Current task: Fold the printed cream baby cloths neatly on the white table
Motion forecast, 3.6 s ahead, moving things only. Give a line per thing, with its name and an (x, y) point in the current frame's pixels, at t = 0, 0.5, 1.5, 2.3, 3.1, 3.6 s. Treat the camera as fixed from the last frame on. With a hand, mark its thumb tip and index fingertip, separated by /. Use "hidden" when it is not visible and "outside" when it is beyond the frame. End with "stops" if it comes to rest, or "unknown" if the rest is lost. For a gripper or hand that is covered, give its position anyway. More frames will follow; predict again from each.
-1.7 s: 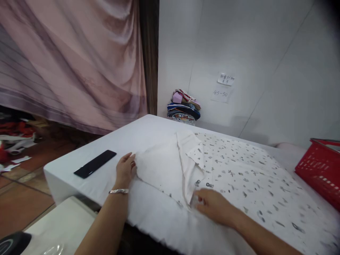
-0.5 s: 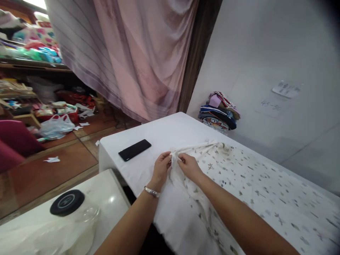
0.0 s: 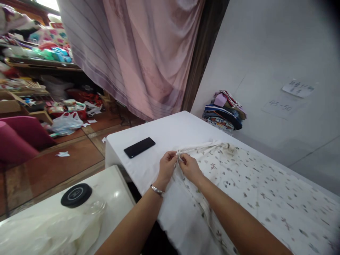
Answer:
printed cream baby cloth: (250, 195) (254, 199) (248, 190) (253, 192) (256, 205) (251, 203)
left hand: (178, 156)/(177, 153) (179, 156)/(176, 153) (195, 195)/(202, 197) stops
right hand: (180, 161)/(179, 162) (178, 164)/(175, 161) (221, 144)/(221, 146) (237, 160)/(231, 157) (227, 151)/(228, 153) (227, 146)/(226, 146)

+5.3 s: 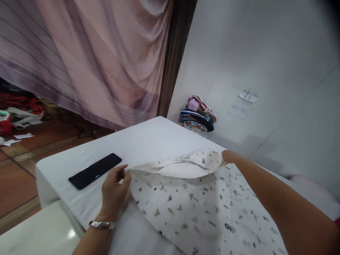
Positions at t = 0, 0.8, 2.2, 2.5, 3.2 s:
printed cream baby cloth: (223, 205) (229, 208) (188, 175) (187, 172) (186, 177)
left hand: (129, 172)/(127, 166) (127, 172)/(124, 165) (114, 174)/(108, 172) (113, 174)/(108, 172) (117, 173)/(114, 169)
right hand: (217, 152)/(218, 151) (229, 162)/(225, 162) (184, 124)/(183, 120) (179, 131)/(179, 128) (166, 144)/(168, 144)

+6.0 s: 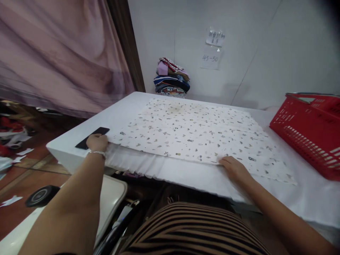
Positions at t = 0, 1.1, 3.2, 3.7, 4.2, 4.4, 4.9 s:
printed cream baby cloth: (197, 132) (193, 130) (198, 131) (188, 131) (192, 128) (198, 131) (188, 128)
right hand: (227, 165)/(219, 163) (198, 160)/(195, 160) unknown

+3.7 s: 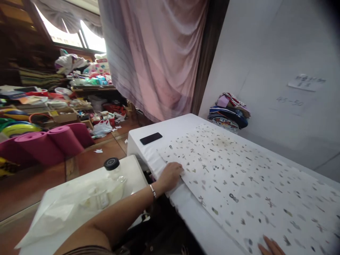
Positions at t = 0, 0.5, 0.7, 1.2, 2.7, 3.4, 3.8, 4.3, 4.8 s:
printed cream baby cloth: (236, 177) (243, 176) (249, 183) (234, 171) (229, 167) (227, 165) (230, 163) (232, 164) (237, 168)
left hand: (178, 175)/(184, 173) (165, 147)/(163, 145) (179, 144)/(177, 142) (194, 131)/(189, 132) (224, 137)/(221, 137) (225, 142)/(224, 138) (227, 151)/(226, 146) (228, 150)/(227, 145) (237, 179)/(242, 171)

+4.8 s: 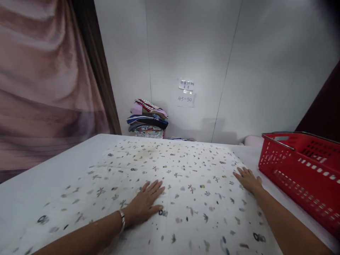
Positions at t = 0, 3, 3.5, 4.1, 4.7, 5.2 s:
printed cream baby cloth: (165, 184) (159, 199) (159, 194) (161, 201) (151, 192) (152, 186)
left hand: (161, 207)/(166, 188) outside outside outside outside outside
right hand: (235, 173)/(237, 168) outside outside outside outside outside

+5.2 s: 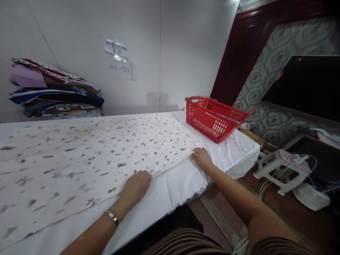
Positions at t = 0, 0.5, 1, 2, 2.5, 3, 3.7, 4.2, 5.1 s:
printed cream baby cloth: (101, 150) (100, 151) (121, 153) (128, 150) (128, 151) (129, 152) (125, 154) (124, 157) (129, 152)
left hand: (148, 179)/(149, 181) (147, 181)/(149, 182) (151, 182)/(152, 184) (75, 214)/(82, 212) (81, 215)/(86, 213) (70, 226)/(79, 219) (96, 212)/(96, 215) (91, 217)/(94, 217) (93, 212)/(97, 213)
right hand: (195, 156)/(193, 156) (205, 158)/(200, 154) (204, 157)/(199, 152) (122, 194)/(120, 197) (122, 194)/(120, 197) (122, 195)/(119, 198) (115, 199)/(111, 201) (116, 202)/(111, 203) (119, 198)/(111, 202)

